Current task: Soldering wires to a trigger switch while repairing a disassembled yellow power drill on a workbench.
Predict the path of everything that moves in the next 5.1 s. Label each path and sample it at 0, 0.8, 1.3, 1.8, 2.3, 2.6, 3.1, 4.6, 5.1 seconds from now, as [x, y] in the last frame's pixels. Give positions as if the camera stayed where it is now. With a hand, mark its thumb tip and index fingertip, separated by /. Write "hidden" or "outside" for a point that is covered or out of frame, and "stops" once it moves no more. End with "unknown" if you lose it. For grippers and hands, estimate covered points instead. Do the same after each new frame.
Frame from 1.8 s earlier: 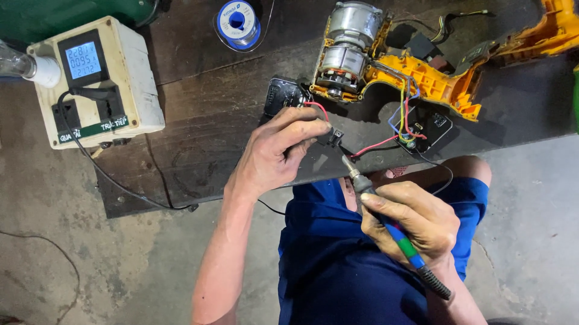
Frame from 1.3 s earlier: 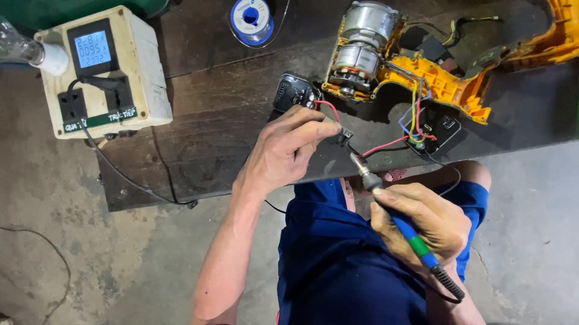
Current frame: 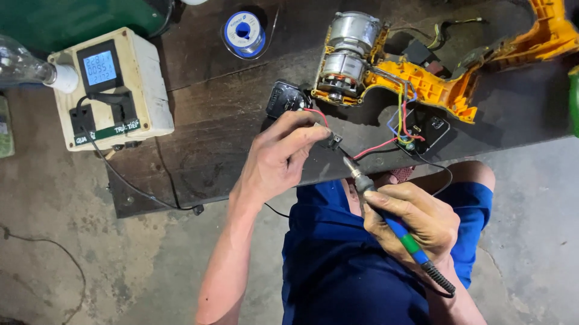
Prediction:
blue and green soldering iron: [392, 222] [394, 218] [395, 218] [397, 213] [400, 211] [398, 210] [395, 212] [400, 212] [400, 214]
blue solder spool: [244, 34] [245, 29] [246, 33] [242, 90] stops
thin solder wire strand: [274, 25] [274, 25] [266, 24] [268, 161] [286, 162] [281, 164] [271, 158] [258, 157] [260, 156]
left hand: [314, 135]/[331, 135] [243, 41]/[247, 33] [257, 38]/[260, 32] [308, 174]/[307, 166] [319, 182]/[325, 175] [319, 187]/[322, 176] [310, 177]/[313, 167] [306, 164]/[310, 173] [305, 163]/[310, 174]
right hand: [365, 202]/[365, 199] [366, 199]/[371, 194] [367, 200]/[372, 194] [370, 197]/[375, 191] [373, 194]/[375, 190] [371, 193]/[376, 188] [366, 196]/[372, 188] [372, 194]/[376, 187] [372, 195]/[378, 190]

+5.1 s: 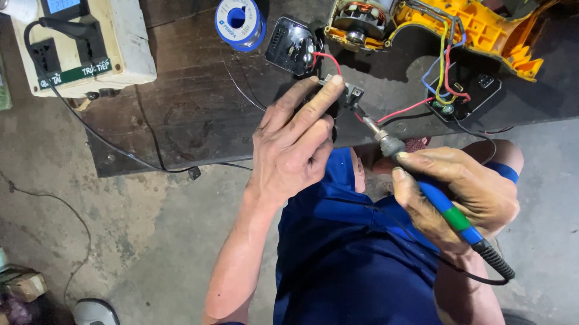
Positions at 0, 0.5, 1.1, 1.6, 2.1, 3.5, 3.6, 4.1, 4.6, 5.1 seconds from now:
blue and green soldering iron: [429, 190] [430, 195] [431, 193] [434, 191] [434, 191] [454, 207] [453, 205] [443, 198] [439, 190] [438, 191]
thin solder wire strand: [260, 107] [262, 106] [263, 105] [266, 105] [266, 105] [273, 107] [275, 107] [277, 107] [282, 105] [283, 105]
left hand: [316, 121]/[321, 135] [324, 119]/[326, 137] [327, 121]/[329, 132] [326, 122]/[330, 132] [326, 118]/[330, 132] [327, 120]/[338, 125] [328, 120]/[337, 126] [336, 121]/[344, 121] [341, 115]/[345, 118] [340, 118]/[346, 118]
right hand: [395, 164]/[405, 158] [396, 170]/[410, 165] [397, 169]/[410, 162] [399, 166]/[413, 160] [401, 167]/[413, 160] [417, 179]/[432, 174] [416, 180]/[433, 173] [405, 177]/[419, 168] [403, 168]/[415, 163] [403, 169]/[415, 164]

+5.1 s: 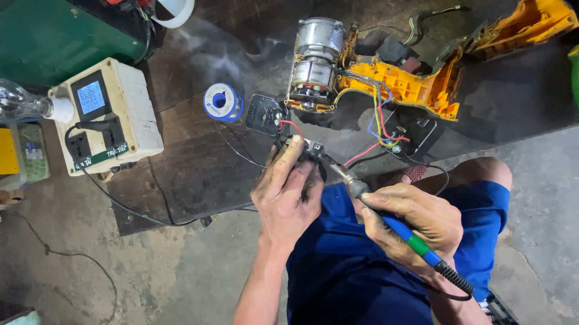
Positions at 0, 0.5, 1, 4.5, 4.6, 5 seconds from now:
blue and green soldering iron: [391, 221] [391, 223] [480, 274] hidden hidden hidden
thin solder wire strand: [257, 164] [258, 164] [247, 151] stops
left hand: [308, 166]/[312, 166] [310, 166]/[311, 165] [312, 171]/[317, 172] [314, 179]/[315, 177] stops
right hand: [362, 205]/[368, 200] [360, 204]/[368, 202] [450, 260]/[464, 251] unknown

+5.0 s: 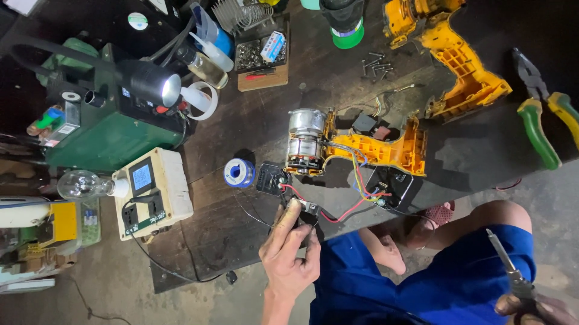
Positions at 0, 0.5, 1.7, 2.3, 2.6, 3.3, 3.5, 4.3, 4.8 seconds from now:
blue and green soldering iron: hidden [538, 291] [458, 257] [455, 259] [458, 259] [458, 249] [457, 251] [466, 238] [375, 252]
black trigger switch: [306, 211] [304, 210] [295, 206] [301, 211] [301, 213] [303, 210] [308, 208] [304, 219] [305, 227]
left hand: [308, 232]/[311, 230] [307, 230]/[308, 230] [296, 221]/[292, 197] [294, 214]/[296, 204] [296, 216]/[296, 206] [301, 229]/[296, 215] [304, 222]/[299, 196] [302, 225]/[301, 215] [310, 230]/[307, 220]

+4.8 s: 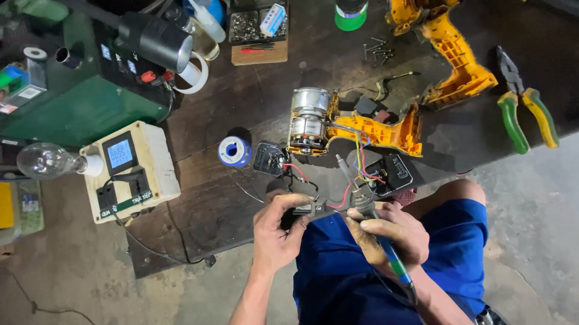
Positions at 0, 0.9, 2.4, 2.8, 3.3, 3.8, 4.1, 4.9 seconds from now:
blue and green soldering iron: [378, 231] [364, 233] [346, 222] [347, 219] [351, 215] stops
black trigger switch: [306, 209] [310, 214] [311, 198] [310, 196] [309, 192] [311, 192] stops
left hand: [310, 212]/[308, 202] [311, 211]/[310, 203] [301, 200]/[307, 202] [301, 197]/[308, 199] [311, 201]/[308, 195] [315, 201]/[307, 194] stops
right hand: [346, 217]/[365, 228] [334, 214]/[353, 225] [330, 209]/[328, 216] [332, 206]/[331, 214] [331, 201]/[336, 210] [328, 201]/[341, 215] [325, 202]/[337, 212] [327, 198]/[339, 210]

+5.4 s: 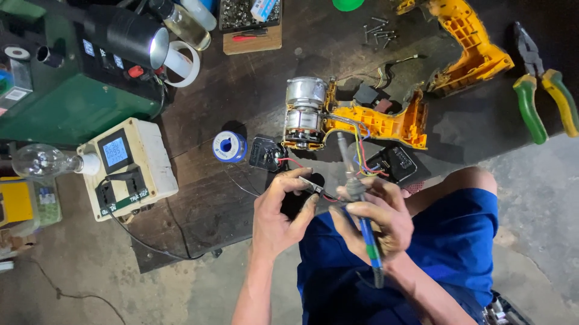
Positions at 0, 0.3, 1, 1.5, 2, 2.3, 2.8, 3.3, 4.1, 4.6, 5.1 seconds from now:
blue and green soldering iron: [362, 215] [399, 220] [393, 252] [377, 261] [375, 262] [375, 263] [376, 263] [373, 267] [372, 264] [368, 266] [367, 264]
black trigger switch: [310, 185] [306, 188] [300, 185] stops
thin solder wire strand: [247, 190] [247, 190] [247, 190] [247, 190] [247, 190] [247, 190] [247, 190] [247, 190] [263, 202] [275, 221] [287, 206]
left hand: [315, 194]/[306, 189] [314, 202]/[304, 189] [311, 196]/[305, 185] [309, 196]/[304, 186] [310, 196]/[304, 186] [310, 196]/[304, 187] [312, 198]/[305, 187] [305, 200]/[301, 184] [296, 227]/[296, 216] [280, 217]/[279, 216] [296, 201]/[296, 201]
right hand: [332, 202]/[351, 210] [366, 214]/[388, 215] [370, 238]/[382, 229] [350, 241]/[358, 239] [347, 239]/[353, 241] [347, 245]/[355, 240] [350, 241]/[355, 240] [348, 243]/[352, 243] [346, 240]/[350, 239] [346, 245]/[349, 245] [346, 244]/[350, 244]

